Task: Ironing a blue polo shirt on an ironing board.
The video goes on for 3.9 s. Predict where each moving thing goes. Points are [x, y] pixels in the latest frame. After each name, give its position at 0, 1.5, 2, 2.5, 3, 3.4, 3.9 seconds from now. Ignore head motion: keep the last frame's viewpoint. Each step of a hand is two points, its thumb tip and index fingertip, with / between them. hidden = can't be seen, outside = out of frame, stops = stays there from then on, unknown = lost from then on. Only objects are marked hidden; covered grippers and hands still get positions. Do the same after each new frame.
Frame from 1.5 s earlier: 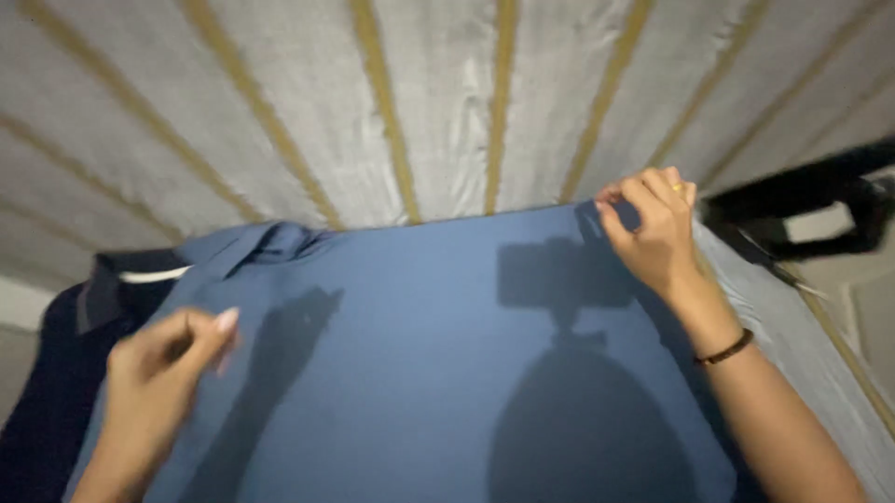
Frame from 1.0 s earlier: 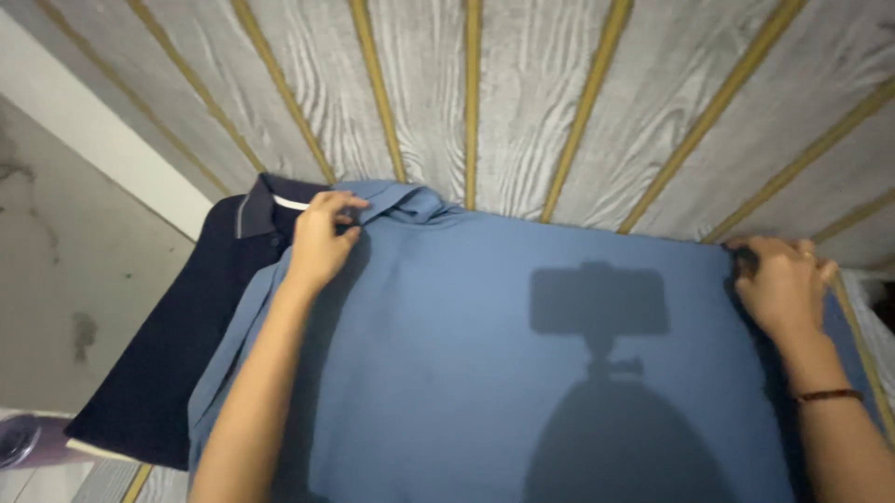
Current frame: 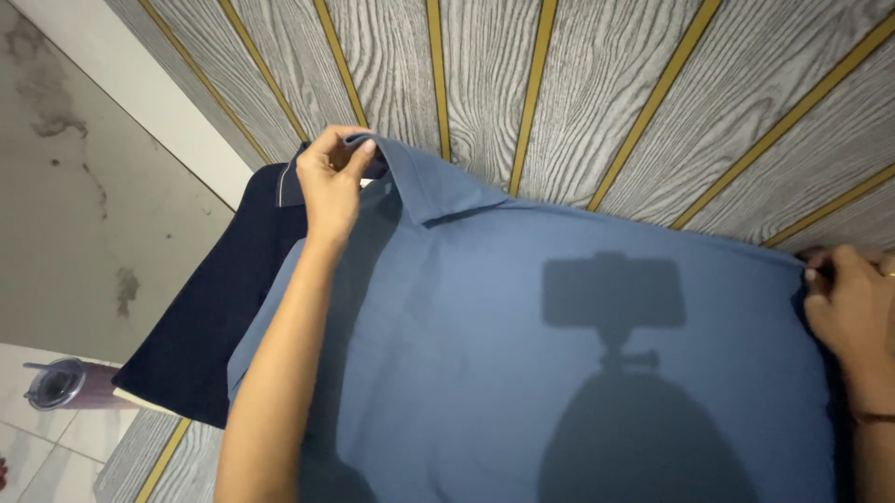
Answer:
blue polo shirt: [545, 363] [563, 403] [563, 407] [561, 402] [558, 407] [571, 396] [570, 400]
left hand: [371, 144]/[369, 137] [312, 284]/[306, 283] [294, 278]/[290, 286] [284, 304]/[296, 320] [324, 225]/[331, 192] [328, 219]/[334, 196] [316, 197]/[323, 184]
right hand: [814, 273]/[821, 278] [883, 397]/[890, 381] [883, 423]/[885, 402] outside/[888, 411] [882, 353]/[858, 329] [851, 343]/[836, 321] [883, 348]/[872, 319]

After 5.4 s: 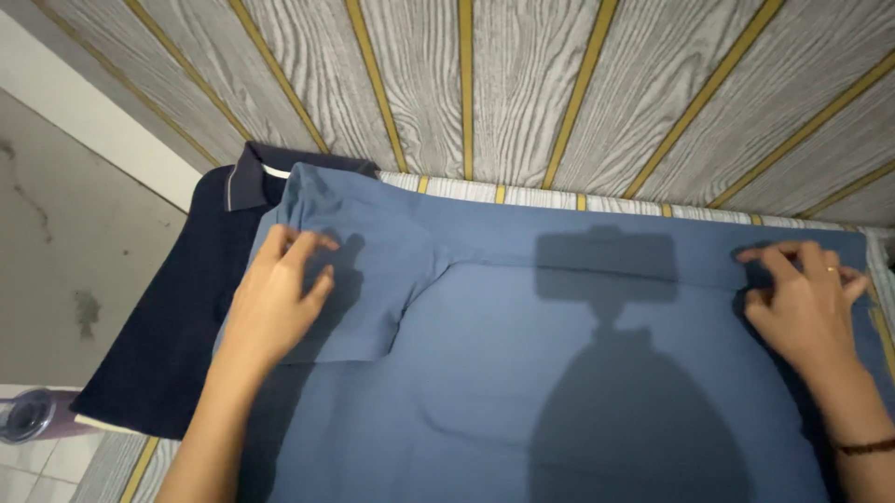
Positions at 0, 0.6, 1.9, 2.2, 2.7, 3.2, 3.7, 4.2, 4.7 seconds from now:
blue polo shirt: [538, 356] [524, 344] [514, 342] [521, 341] [523, 341] [526, 342] [532, 347] [530, 365] [519, 362]
left hand: [329, 270]/[327, 242] [320, 291]/[291, 254] [268, 219]/[259, 195] [287, 219]/[272, 207] [264, 209]/[253, 203] [284, 199]/[286, 176] [274, 193]/[272, 181] [323, 171]/[324, 161] [459, 275]/[480, 255]
right hand: [757, 297]/[747, 268] [419, 374]/[376, 362] [454, 355]/[430, 327] [452, 358]/[427, 326] [441, 365]/[427, 327] [415, 374]/[400, 365] [430, 390]/[425, 362] [675, 300]/[659, 266] [810, 318]/[798, 279]

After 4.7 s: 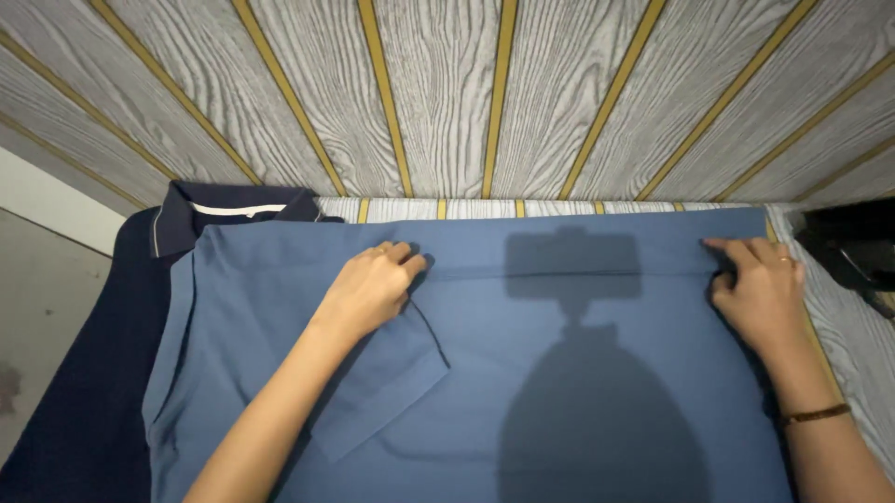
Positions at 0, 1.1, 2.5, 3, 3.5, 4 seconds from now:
blue polo shirt: [475, 363] [481, 365] [496, 365] stops
left hand: [403, 288]/[421, 265] [435, 238]/[433, 230] [323, 266]/[314, 233] [316, 268]/[305, 234] [313, 267]/[302, 236] [263, 245]/[230, 228]
right hand: [725, 278]/[709, 245] [705, 260]/[699, 232] [609, 264]/[599, 240] [375, 439]/[361, 410] [326, 426]/[322, 417] [343, 449]/[340, 432]

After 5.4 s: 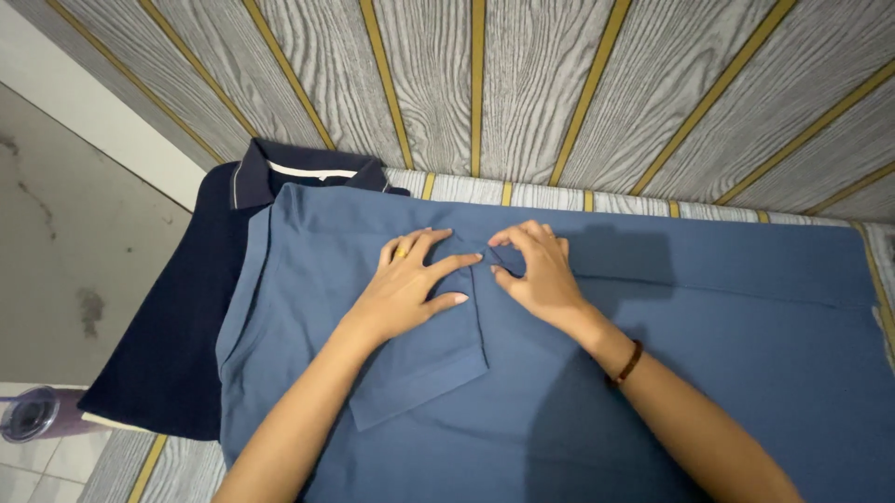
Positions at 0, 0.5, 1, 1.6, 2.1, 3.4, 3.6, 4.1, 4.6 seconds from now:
blue polo shirt: [545, 356] [543, 357] [539, 356] [545, 355] [546, 356] [558, 356] [563, 356] [571, 354] [713, 364]
left hand: [463, 304]/[476, 258] [474, 291]/[470, 270] [363, 237]/[331, 198] [322, 238]/[297, 194] [311, 239]/[304, 188] [561, 283]/[579, 268] [588, 283]/[603, 269] [619, 280]/[617, 270] [668, 277]/[704, 246]
right hand: [495, 270]/[493, 246] [497, 278]/[488, 266] [460, 344]/[458, 330] [387, 416]/[388, 405] [388, 417]/[392, 412] [792, 308]/[777, 279] [822, 321]/[819, 294] [830, 318]/[836, 308] [784, 302]/[789, 262]

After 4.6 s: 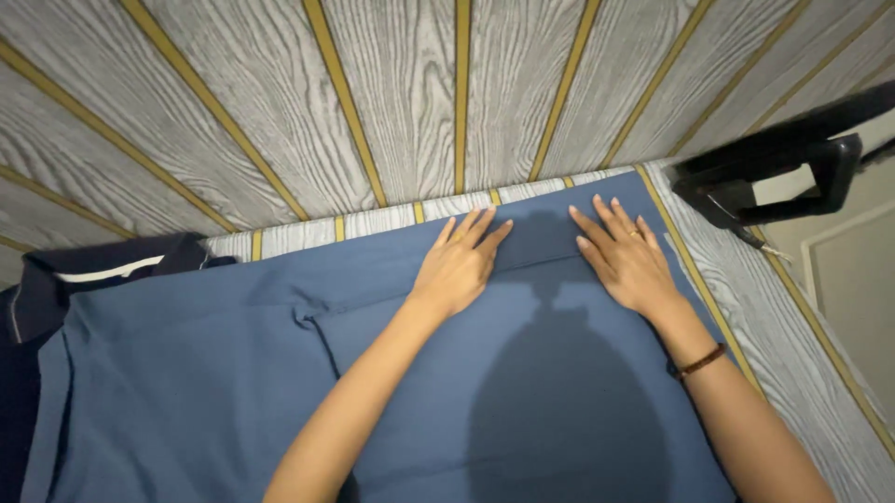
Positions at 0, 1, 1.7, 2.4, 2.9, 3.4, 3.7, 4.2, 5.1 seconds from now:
black clothes iron: [769, 168] [769, 168] [757, 161] [684, 189] [566, 223] [560, 219] [574, 219] [594, 215] [650, 228]
left hand: [490, 260]/[507, 223] [495, 257]/[507, 227] [495, 257]/[507, 229] [462, 261]/[476, 220] [414, 275]/[403, 236] [416, 274]/[405, 234] [418, 273]/[400, 232] stops
right hand: [579, 249]/[573, 215] [834, 198]/[883, 195] [815, 186]/[792, 193] [734, 173]/[770, 208] [520, 218]/[565, 194] [508, 220]/[550, 186] [518, 212]/[579, 186] [535, 201]/[596, 182] [596, 194]/[664, 188]

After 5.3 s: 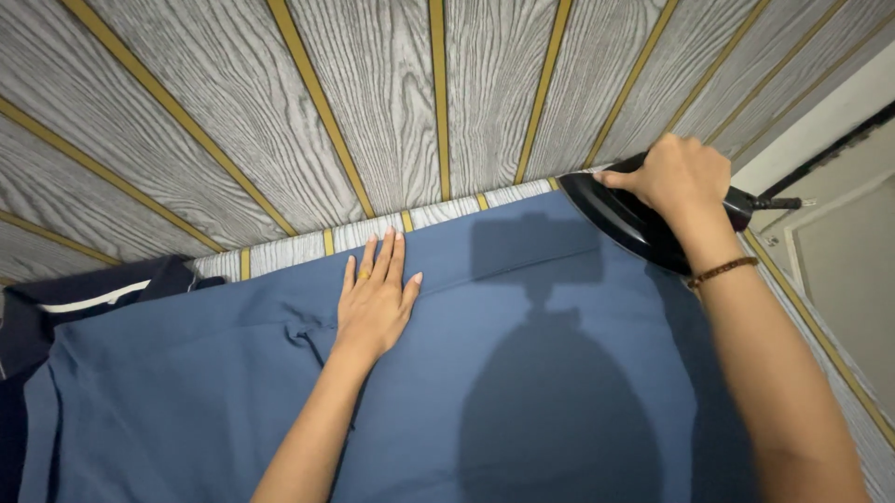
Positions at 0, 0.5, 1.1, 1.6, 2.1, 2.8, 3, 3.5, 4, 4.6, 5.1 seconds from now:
black clothes iron: [654, 217] [667, 218] [675, 205] [511, 232] [495, 220] [532, 211] [539, 210] [514, 222] [444, 234] [441, 227] [443, 226]
left hand: [418, 277]/[397, 235] [418, 277]/[397, 234] [403, 271]/[396, 239] [398, 276]/[384, 237] [394, 276]/[380, 237] [395, 276]/[383, 238] [396, 276]/[383, 238] [344, 278]/[326, 253] [291, 285]/[290, 259] [289, 288]/[282, 258] [290, 287]/[282, 256]
right hand: [598, 185]/[664, 176] [614, 184]/[678, 177] [608, 188]/[671, 178] [454, 229]/[511, 201] [439, 221]/[491, 193] [478, 210]/[528, 180] [485, 207]/[540, 179] [465, 232]/[495, 189] [388, 245]/[437, 207] [386, 232]/[435, 194] [389, 230]/[440, 199]

